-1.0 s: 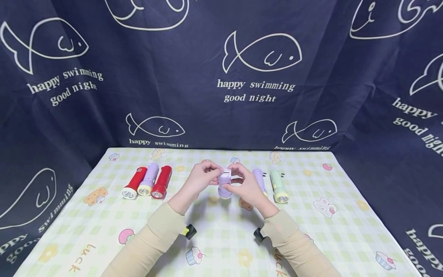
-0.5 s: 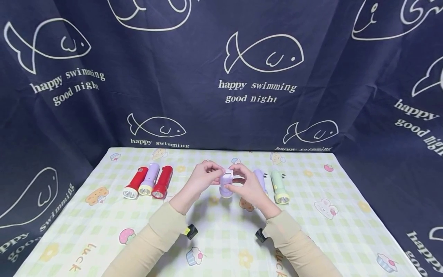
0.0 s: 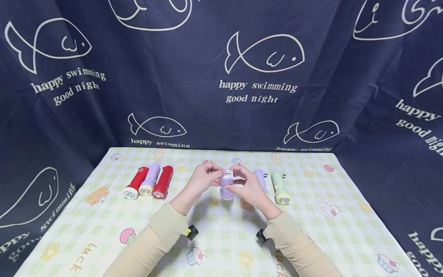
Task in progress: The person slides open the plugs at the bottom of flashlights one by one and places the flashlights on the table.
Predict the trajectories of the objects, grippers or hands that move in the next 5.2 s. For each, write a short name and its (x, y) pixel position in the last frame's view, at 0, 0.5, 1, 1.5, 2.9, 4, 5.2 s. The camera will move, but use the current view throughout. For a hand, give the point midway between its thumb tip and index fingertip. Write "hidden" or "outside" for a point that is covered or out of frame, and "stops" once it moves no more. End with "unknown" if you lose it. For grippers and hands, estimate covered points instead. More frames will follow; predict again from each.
purple flashlight with yellow rim: (227, 185) (227, 186) (226, 188) (226, 189) (232, 179) (233, 179) (232, 171)
left hand: (227, 173) (229, 173) (229, 175) (229, 175) (231, 168) (235, 173) (234, 163)
right hand: (232, 179) (232, 180) (230, 181) (230, 182) (239, 170) (240, 170) (241, 179)

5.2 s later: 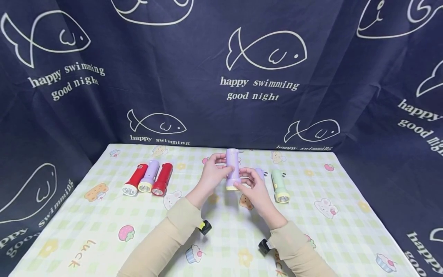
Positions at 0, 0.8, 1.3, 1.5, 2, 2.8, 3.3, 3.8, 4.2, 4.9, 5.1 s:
purple flashlight with yellow rim: (233, 169) (238, 167) (236, 172) (237, 174) (238, 177) (240, 180) (240, 181) (240, 183) (241, 183) stops
left hand: (234, 162) (238, 169) (238, 173) (238, 175) (240, 179) (243, 183) (243, 184) (242, 182) (235, 178) (208, 171) (199, 170)
right hand: (241, 177) (245, 174) (244, 178) (244, 178) (245, 182) (248, 186) (247, 187) (248, 183) (244, 179) (218, 174) (210, 173)

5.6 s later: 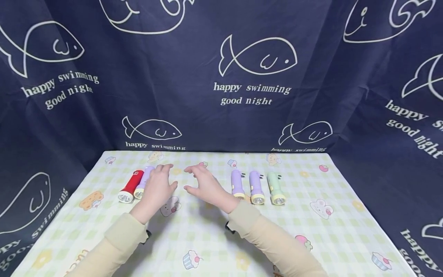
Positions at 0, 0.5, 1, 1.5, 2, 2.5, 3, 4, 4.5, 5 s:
all-red flashlight: (160, 182) (162, 179) (162, 180) (162, 178) (164, 178) (164, 177) (166, 178) (172, 179) (177, 180) (182, 179)
left hand: (177, 174) (165, 180) (163, 182) (165, 183) (166, 184) (167, 185) (167, 185) (175, 185) (180, 187) (184, 184)
right hand: (188, 180) (179, 183) (172, 186) (173, 186) (172, 186) (172, 186) (173, 186) (182, 173) (185, 171) (190, 169)

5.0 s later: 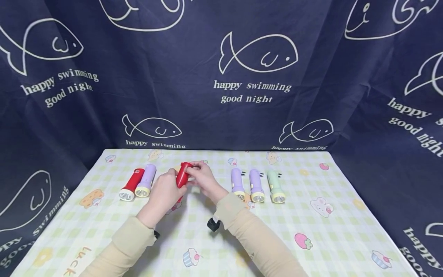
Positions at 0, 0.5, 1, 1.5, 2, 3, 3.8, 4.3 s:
all-red flashlight: (182, 177) (190, 172) (196, 169) (197, 168) (196, 167) (202, 171) (205, 167) (205, 167)
left hand: (184, 182) (192, 174) (198, 171) (200, 170) (198, 167) (206, 167) (208, 163) (209, 163)
right hand: (190, 168) (199, 161) (203, 158) (205, 158) (207, 156) (209, 160) stops

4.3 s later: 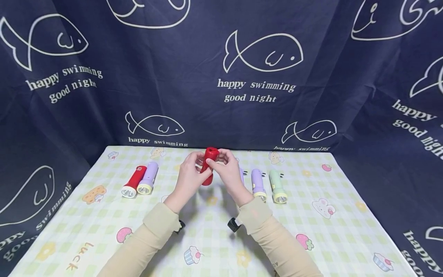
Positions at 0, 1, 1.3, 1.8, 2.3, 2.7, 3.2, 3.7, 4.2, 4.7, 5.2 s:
all-red flashlight: (208, 166) (212, 172) (213, 174) (214, 173) (217, 175) stops
left hand: (212, 162) (214, 168) (215, 169) (215, 168) (212, 160) (217, 163) (218, 164) (218, 164) (220, 163) stops
right hand: (215, 157) (217, 161) (218, 163) (219, 161) (220, 165) (220, 167) stops

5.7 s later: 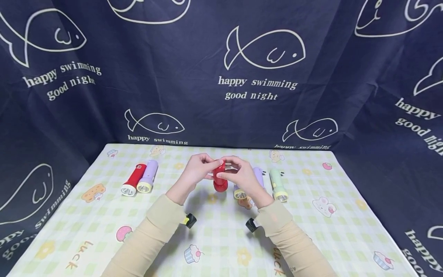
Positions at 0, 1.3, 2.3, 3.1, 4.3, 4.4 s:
all-red flashlight: (220, 176) (223, 169) (222, 169) (215, 165) (217, 169) (217, 169)
right hand: (222, 168) (231, 156) (230, 160) (224, 171) stops

